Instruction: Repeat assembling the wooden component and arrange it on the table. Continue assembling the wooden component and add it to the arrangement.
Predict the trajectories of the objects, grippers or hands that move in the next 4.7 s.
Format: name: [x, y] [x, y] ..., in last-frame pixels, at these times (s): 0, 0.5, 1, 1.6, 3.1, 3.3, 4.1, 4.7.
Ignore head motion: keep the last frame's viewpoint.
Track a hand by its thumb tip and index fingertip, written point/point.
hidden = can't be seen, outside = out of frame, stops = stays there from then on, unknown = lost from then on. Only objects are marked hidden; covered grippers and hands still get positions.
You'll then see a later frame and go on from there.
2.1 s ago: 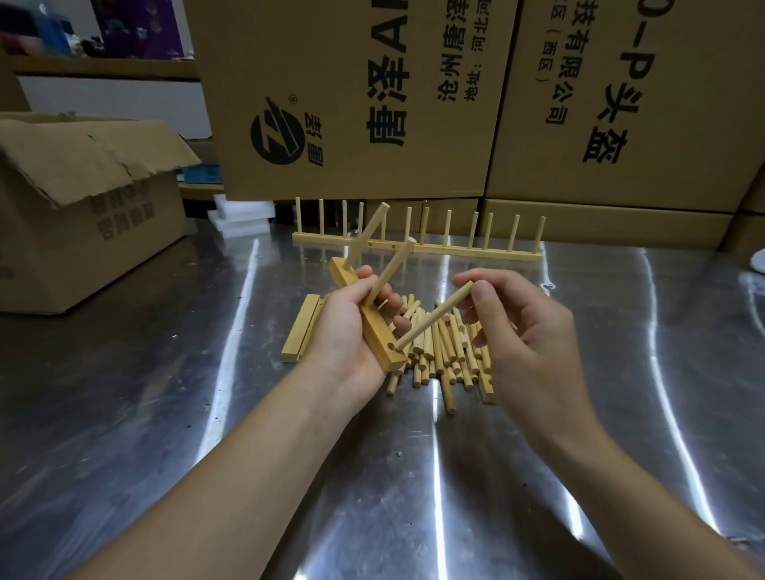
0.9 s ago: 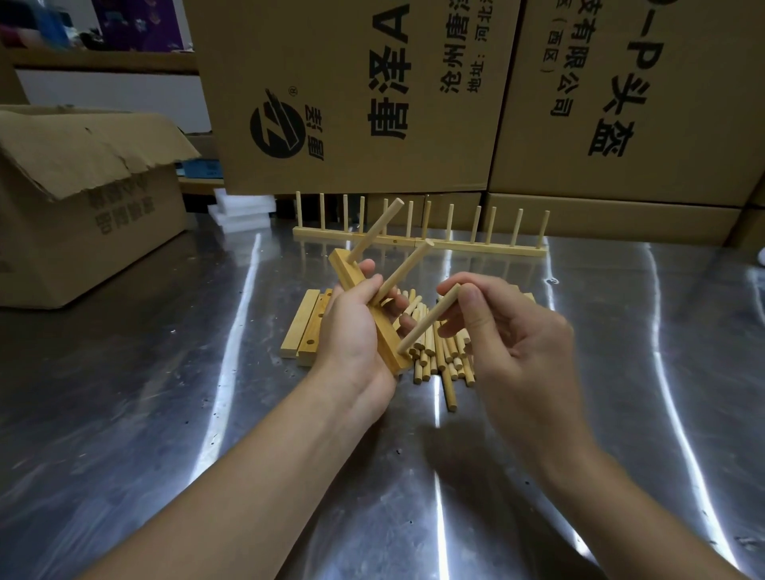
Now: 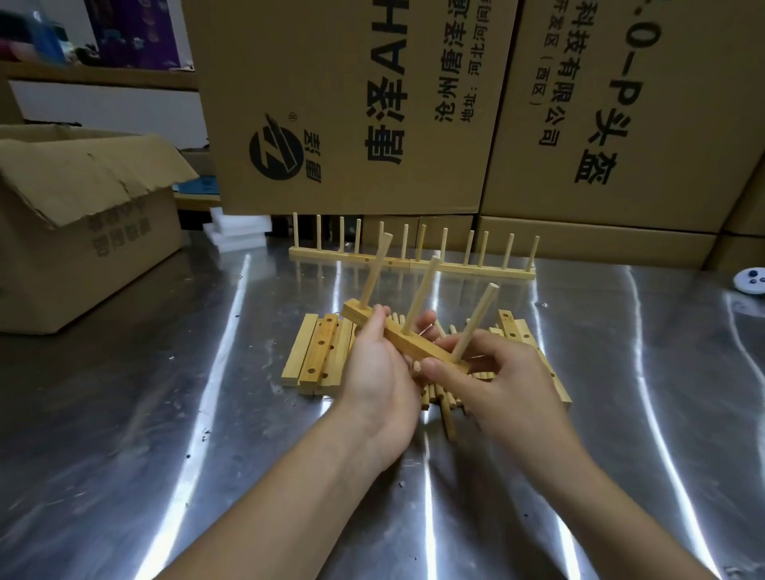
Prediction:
wooden bar with two pre-fitted pegs: [404, 338] [538, 257] hidden hidden [536, 274] stops
wooden dowel: [476, 322] [601, 234] hidden hidden [564, 254] stops
left hand: [378, 306]/[437, 311] [478, 356]/[490, 349] unknown
right hand: [425, 362]/[431, 349] [566, 266]/[562, 262] unknown

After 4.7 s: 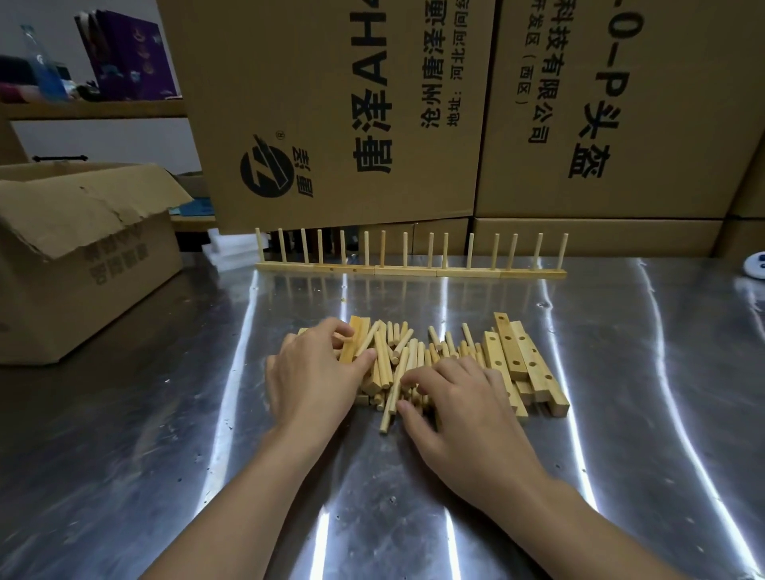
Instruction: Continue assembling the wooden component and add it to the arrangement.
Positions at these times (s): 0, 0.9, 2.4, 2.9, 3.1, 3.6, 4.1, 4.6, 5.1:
wooden bar with drilled holes: hidden hidden [366, 318] [427, 301] [423, 305] [359, 316] [358, 319] [360, 327] [390, 346]
wooden dowel: hidden hidden hidden hidden hidden hidden [401, 384] [433, 313] [429, 300]
left hand: [375, 340]/[350, 327] [385, 366]/[403, 347] [352, 304]/[356, 292] [360, 299]/[372, 295] [372, 303]/[383, 294] [342, 293]/[364, 295] [340, 295]/[364, 295] [347, 301]/[376, 291] [386, 315]/[421, 313]
right hand: [398, 399]/[397, 382] [403, 399]/[402, 383] [408, 395]/[408, 369] [491, 307]/[472, 314] [490, 306]/[469, 316] [397, 413]/[383, 367] [403, 397]/[404, 380] [471, 326]/[466, 319] [468, 327]/[468, 312]

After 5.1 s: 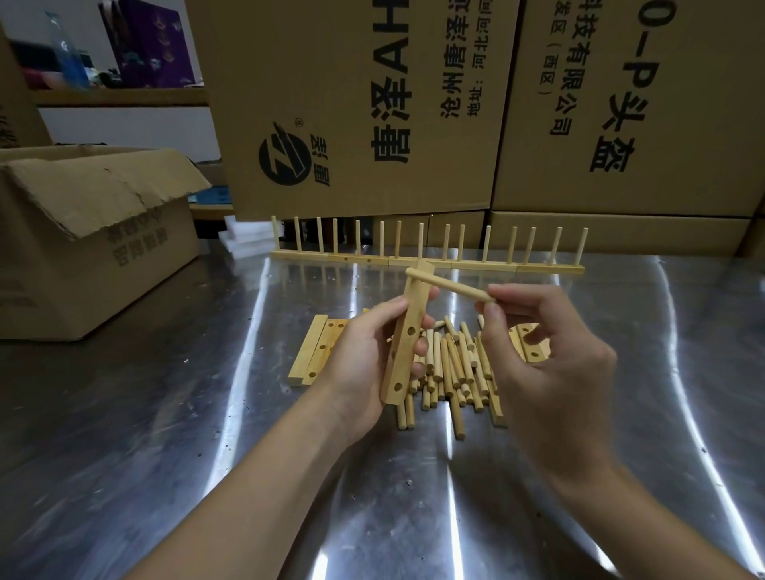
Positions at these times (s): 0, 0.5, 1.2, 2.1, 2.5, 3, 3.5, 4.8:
wooden bar with drilled holes: [409, 331] [401, 330] [398, 317] [449, 323] [451, 340] [453, 342] [457, 345] [483, 352]
wooden dowel: [451, 285] [453, 288] [459, 284] [487, 317] [478, 326] [484, 326] [522, 355] [544, 361]
left hand: [405, 301]/[441, 299] [397, 297]/[432, 291] [395, 297]/[424, 315] [445, 320]/[463, 284] [472, 350]/[467, 287] [465, 363]/[477, 286] [477, 355]/[478, 329] [499, 371]/[493, 373]
right hand: [490, 313]/[491, 297] [495, 314]/[492, 299] [505, 303]/[498, 289] [488, 310]/[483, 338] [486, 325]/[485, 350] [487, 318]/[476, 355] [552, 269]/[474, 292] [616, 250]/[495, 308]

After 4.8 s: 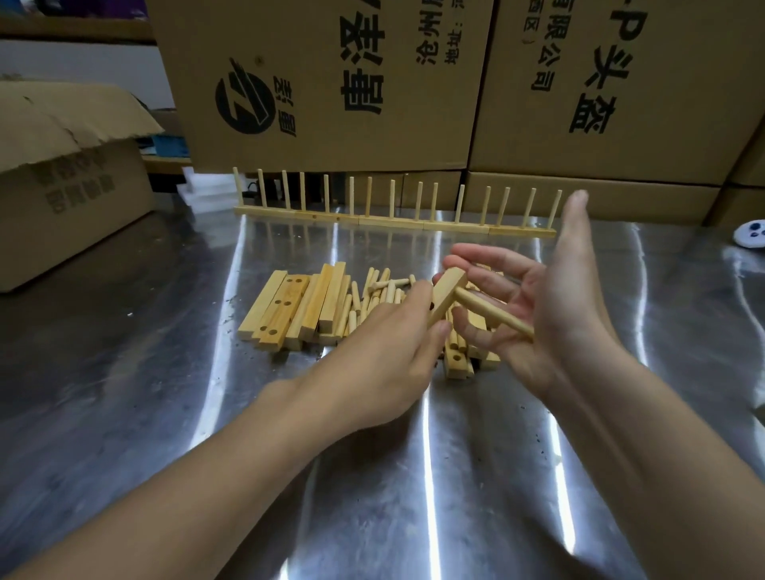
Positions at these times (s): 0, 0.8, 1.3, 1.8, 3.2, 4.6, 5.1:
wooden bar with drilled holes: [436, 305] [346, 287] [338, 284] [344, 286] [372, 304] [365, 302] [319, 284]
wooden dowel: [495, 313] [377, 214] [367, 209] [374, 210] [445, 257] [424, 250] [345, 215]
wooden dowel: hidden hidden hidden [397, 260] [423, 306] [416, 298] [346, 237]
left hand: [450, 324]/[445, 326] [340, 245]/[367, 257] [330, 244]/[356, 256] [337, 244]/[363, 266] [342, 215]/[384, 203] [388, 257]/[369, 183] [323, 250]/[322, 226]
right hand: [573, 195]/[449, 258] [413, 325]/[440, 332] [391, 324]/[383, 315] [452, 252]/[434, 246] [395, 299]/[392, 303] [422, 281]/[403, 284] [374, 351]/[373, 301]

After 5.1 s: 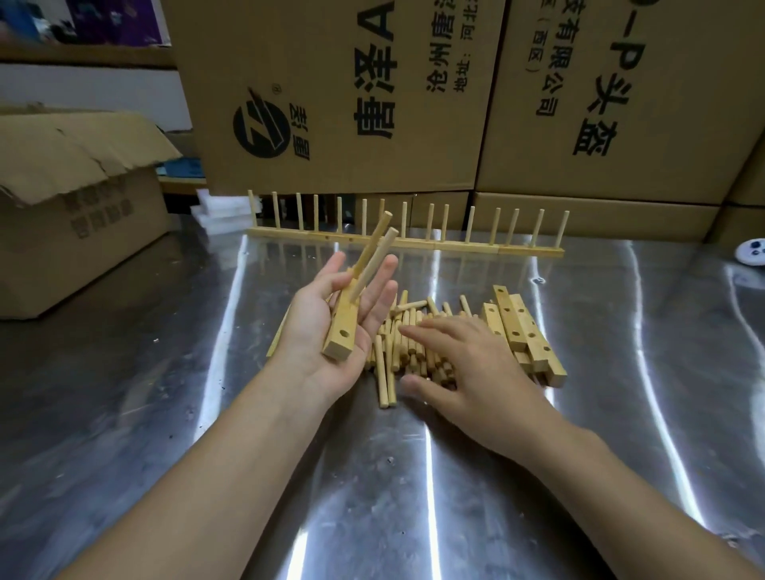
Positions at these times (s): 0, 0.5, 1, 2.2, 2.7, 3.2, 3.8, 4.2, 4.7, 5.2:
wooden bar with drilled holes: [348, 309] [345, 311] [353, 313] [383, 335] [390, 345] [353, 311] [375, 337] [400, 333] [362, 316] [391, 323]
wooden dowel: [373, 242] [372, 242] [401, 251] [441, 290] [453, 288] [401, 258] [414, 288] [440, 279] [400, 257] [450, 262]
wooden dowel: [374, 263] [374, 263] [403, 285] [439, 335] [447, 336] [406, 303] [420, 332] [446, 333] [413, 306] [446, 324]
wooden dowel: hidden [420, 309] [408, 325] [421, 389] [426, 394] [408, 356] [407, 387] [417, 391] [421, 360] [446, 390]
left hand: [353, 276]/[349, 252] [351, 277]/[353, 251] [362, 277]/[359, 240] [386, 267]/[424, 250] [413, 276]/[441, 246] [368, 267]/[384, 226] [388, 289]/[406, 263] [410, 280]/[445, 252] [355, 255]/[359, 238] [392, 256]/[405, 231]
right hand: [404, 375]/[400, 325] [449, 303]/[441, 296] [440, 310]/[428, 308] [386, 388]/[394, 414] [392, 393]/[390, 424] [424, 354]/[443, 341] [423, 409]/[427, 418] [434, 399]/[432, 418] [419, 369]/[439, 361] [542, 264]/[464, 295]

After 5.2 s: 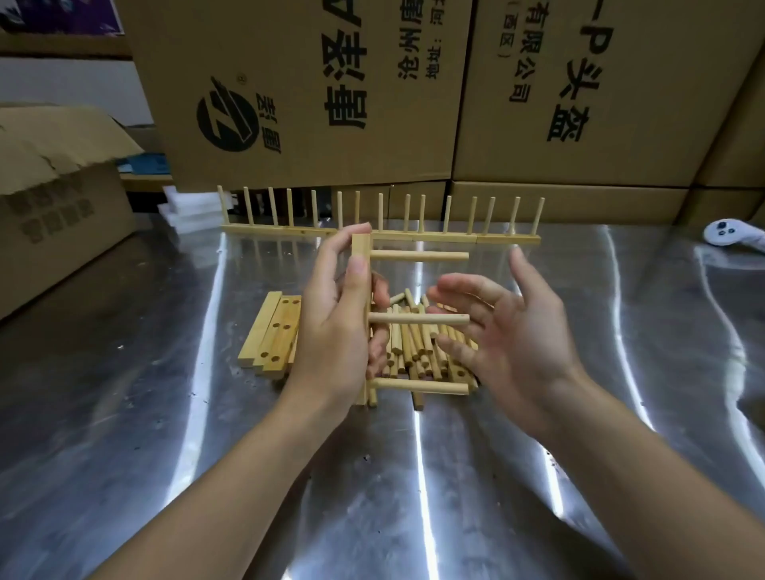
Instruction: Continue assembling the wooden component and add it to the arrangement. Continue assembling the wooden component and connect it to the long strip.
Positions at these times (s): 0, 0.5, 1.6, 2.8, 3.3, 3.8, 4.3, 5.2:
wooden bar with drilled holes: [362, 319] [382, 342] [431, 364] [383, 273] [312, 252] hidden hidden [254, 230]
wooden dowel: [420, 255] [440, 276] [488, 320] [361, 196] [276, 182] hidden hidden [220, 205]
wooden dowel: [418, 318] [442, 340] [479, 385] [410, 227] [312, 210] hidden hidden [245, 207]
wooden dowel: [420, 385] [443, 410] [467, 461] [463, 256] [352, 238] hidden hidden [270, 210]
left hand: [359, 251]/[373, 224] [383, 274]/[404, 252] [436, 302]/[465, 287] [343, 248]/[338, 221] [278, 213]/[281, 208] unknown
right hand: [513, 253]/[438, 287] [507, 265]/[402, 311] [569, 236]/[443, 286] [437, 302]/[437, 287] [453, 293]/[445, 290] unknown

